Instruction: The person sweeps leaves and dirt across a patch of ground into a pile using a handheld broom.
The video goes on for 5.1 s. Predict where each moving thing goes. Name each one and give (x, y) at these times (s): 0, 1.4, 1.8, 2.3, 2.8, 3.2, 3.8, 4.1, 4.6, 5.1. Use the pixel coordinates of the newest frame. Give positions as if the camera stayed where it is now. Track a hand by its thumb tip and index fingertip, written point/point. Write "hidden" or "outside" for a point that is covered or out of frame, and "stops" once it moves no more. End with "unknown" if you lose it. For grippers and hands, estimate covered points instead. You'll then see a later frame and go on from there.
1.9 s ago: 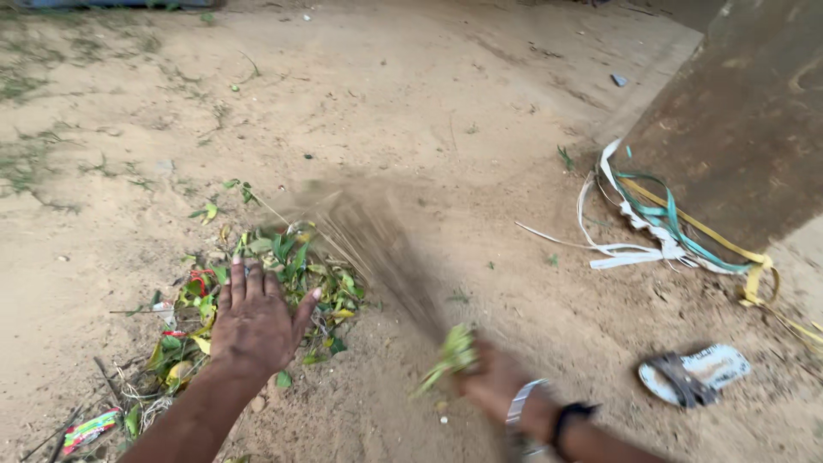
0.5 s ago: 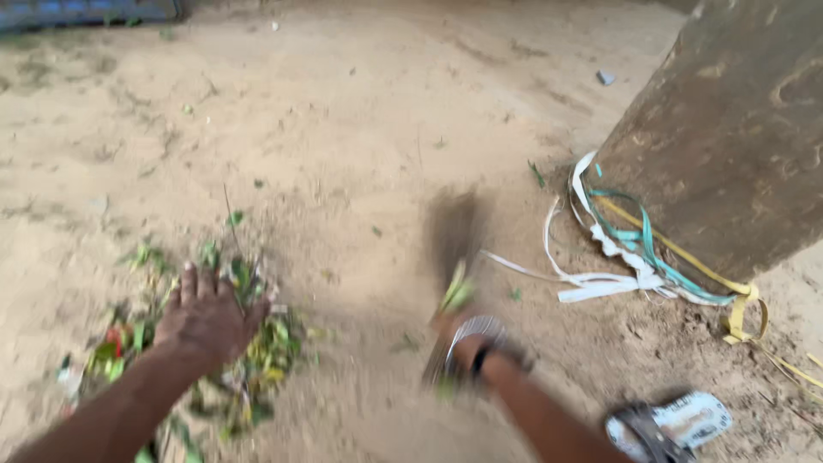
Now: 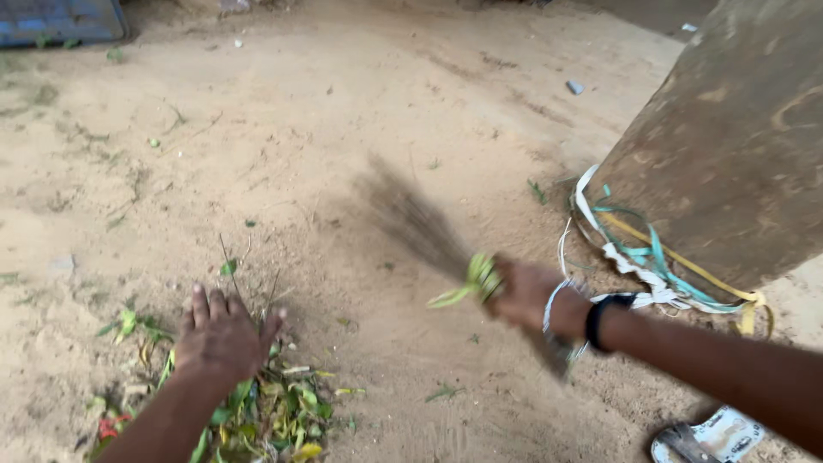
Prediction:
stick broom with green binding: (457, 261) (389, 228) (346, 256) (374, 254) (358, 161) (357, 183) (310, 170) (311, 122) (279, 168) (277, 217)
left hand: (281, 309)/(230, 287) (265, 303)/(194, 310) (272, 275)/(196, 277) (280, 263)/(215, 264) (257, 224)/(195, 221) (258, 207)/(204, 217) (257, 210)/(207, 230) (266, 212)/(217, 232) (265, 231)/(212, 259) (279, 258)/(220, 301)
right hand: (489, 304)/(489, 283) (411, 269)/(408, 255) (394, 288)/(384, 271) (413, 296)/(402, 281) (393, 188)/(391, 180) (380, 216)/(380, 213) (338, 193)/(335, 185) (326, 150)/(322, 154) (316, 190)/(304, 180) (320, 228)/(302, 218)

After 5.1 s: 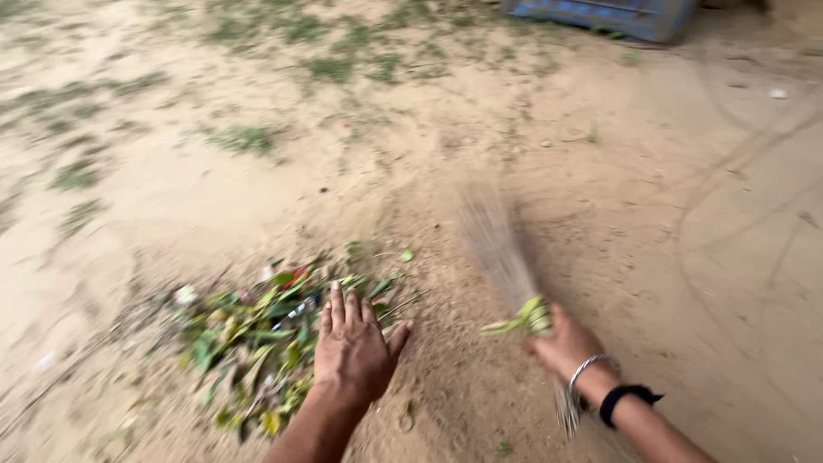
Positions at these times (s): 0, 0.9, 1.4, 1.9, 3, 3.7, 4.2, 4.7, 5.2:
stick broom with green binding: (521, 293) (350, 361) (452, 318) (588, 256) (520, 295) (509, 333) (469, 346) (330, 369) (298, 384)
left hand: (413, 324)/(364, 297) (313, 378)/(261, 356) (353, 363)/(308, 337) (409, 317)/(366, 292) (423, 326)/(376, 299) (407, 357)/(369, 320) (292, 366)/(261, 327) (118, 437)/(110, 381) (101, 443)/(108, 375)
right hand: (534, 346)/(542, 319) (381, 429)/(400, 387) (474, 369)/(484, 353) (564, 310)/(565, 310) (547, 346)/(559, 322) (510, 396)/(531, 376) (458, 403)/(476, 388) (328, 433)/(342, 429) outside/(327, 451)

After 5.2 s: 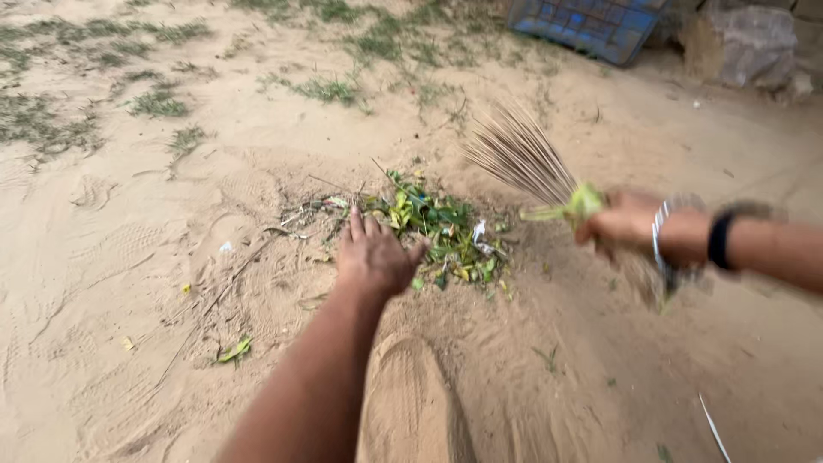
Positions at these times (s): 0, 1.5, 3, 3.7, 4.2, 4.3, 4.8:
stick broom with green binding: (566, 190) (475, 315) (326, 277) (220, 272) (360, 256) (352, 257) (383, 253)
pile of leaves and litter: (437, 231) (440, 237) (431, 245) (431, 245) (426, 243) (419, 240) (439, 251)
left hand: (430, 237)/(382, 215) (338, 365)/(271, 334) (371, 265)/(336, 295) (233, 306)/(230, 313) (356, 302)/(346, 299) (374, 291)/(361, 296) (400, 252)/(413, 271)
right hand: (578, 232)/(579, 231) (506, 353)/(518, 341) (505, 255)/(477, 276) (500, 256)/(472, 274) (477, 250)/(457, 271) (444, 265)/(432, 284) (397, 322)/(397, 313)

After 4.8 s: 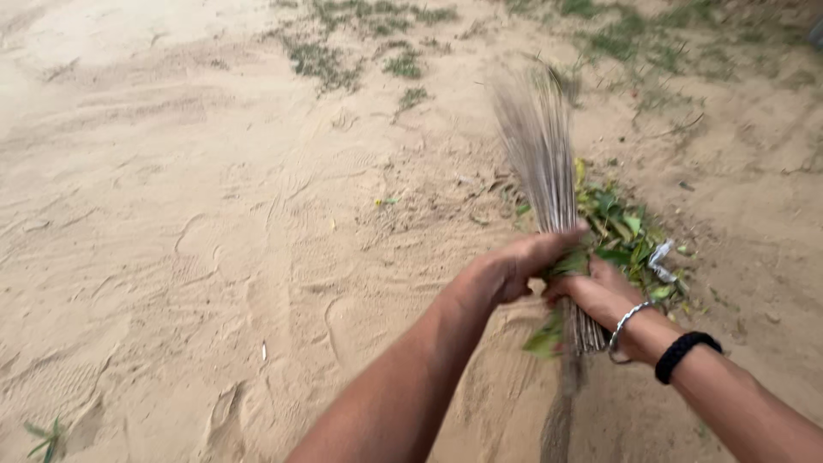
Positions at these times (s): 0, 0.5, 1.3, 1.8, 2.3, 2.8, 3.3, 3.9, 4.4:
stick broom with green binding: (556, 219) (658, 302) (573, 287) (435, 226) (491, 261) (612, 291) (614, 302) (594, 280) (366, 216)
pile of leaves and litter: (617, 238) (620, 253) (622, 245) (606, 228) (606, 228) (642, 247) (644, 247) (631, 249) (598, 213)
left hand: (575, 222)/(578, 250) (474, 279)/(430, 270) (433, 224)/(390, 230) (405, 217)/(364, 216) (465, 237)/(424, 223) (480, 247)/(434, 223) (489, 223)/(444, 195) (482, 199)/(441, 169) (436, 180)/(418, 165)
right hand: (544, 286)/(545, 281) (657, 350)/(689, 358) (552, 335)/(565, 340) (439, 257)/(455, 260) (489, 296)/(509, 300) (621, 345)/(652, 328) (618, 346)/(631, 344) (592, 324)/(593, 328) (417, 263)/(429, 251)

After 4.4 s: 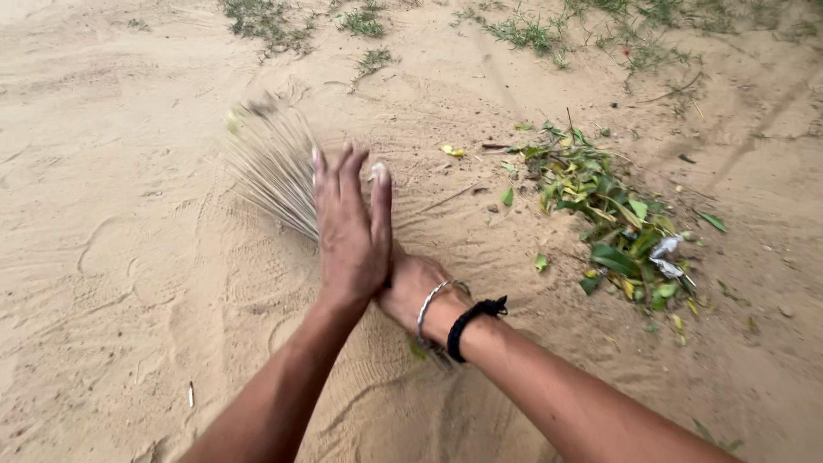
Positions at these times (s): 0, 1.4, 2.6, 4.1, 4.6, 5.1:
stick broom with green binding: (309, 219) (790, 330) (611, 248) (631, 278) (619, 334) (592, 321)
pile of leaves and litter: (604, 216) (626, 238) (602, 208) (575, 196) (570, 193) (562, 183)
left hand: (388, 177)/(367, 153) (504, 278)/(445, 262) (372, 240)/(355, 226) (485, 241)/(455, 203) (526, 253)/(494, 216) (570, 261)/(527, 284)
right hand: (376, 275)/(393, 256) outside (612, 274)/(608, 266) (598, 343)/(644, 330) (559, 388)/(600, 380) (527, 368)/(568, 361)

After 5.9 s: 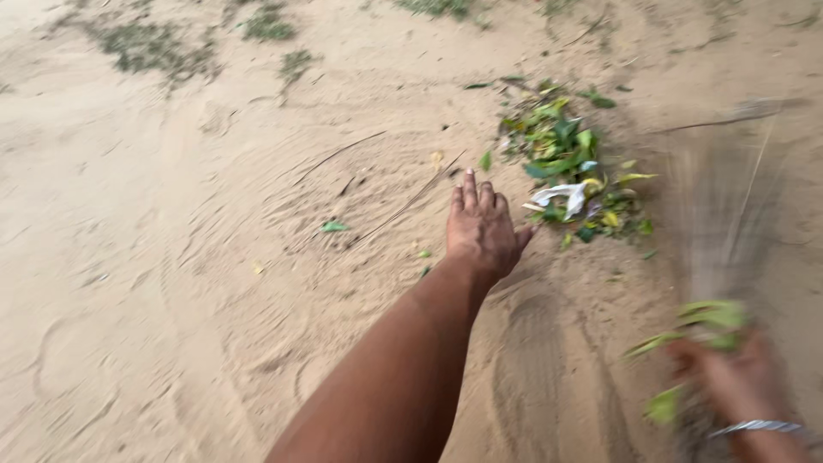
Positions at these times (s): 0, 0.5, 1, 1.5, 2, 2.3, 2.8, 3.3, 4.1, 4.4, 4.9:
stick broom with green binding: (711, 286) (684, 212) (610, 243) (556, 252) (463, 204) (564, 231) (484, 190) (700, 124) (822, 209) (713, 210) (486, 173)
pile of leaves and litter: (566, 161) (566, 161) (608, 179) (581, 165) (581, 165) (600, 166) (579, 157) stops
left hand: (535, 230)/(496, 191) (533, 208)/(485, 175) (527, 216)/(478, 172) (514, 202)/(462, 164) (455, 159)/(396, 157) (458, 193)/(406, 185) (469, 164)/(410, 149) (500, 199)/(453, 179) (508, 219)/(458, 200) (516, 219)/(465, 194) (455, 184)/(425, 173)
right hand: (672, 347)/(687, 333) (646, 274)/(658, 260) (608, 281)/(633, 261) (568, 298)/(586, 272) (460, 251)/(477, 242) (548, 265)/(561, 261) (488, 221)/(501, 214) (707, 162)/(720, 166) (796, 296)/(804, 299) (716, 274)/(715, 271) (483, 213)/(490, 208)

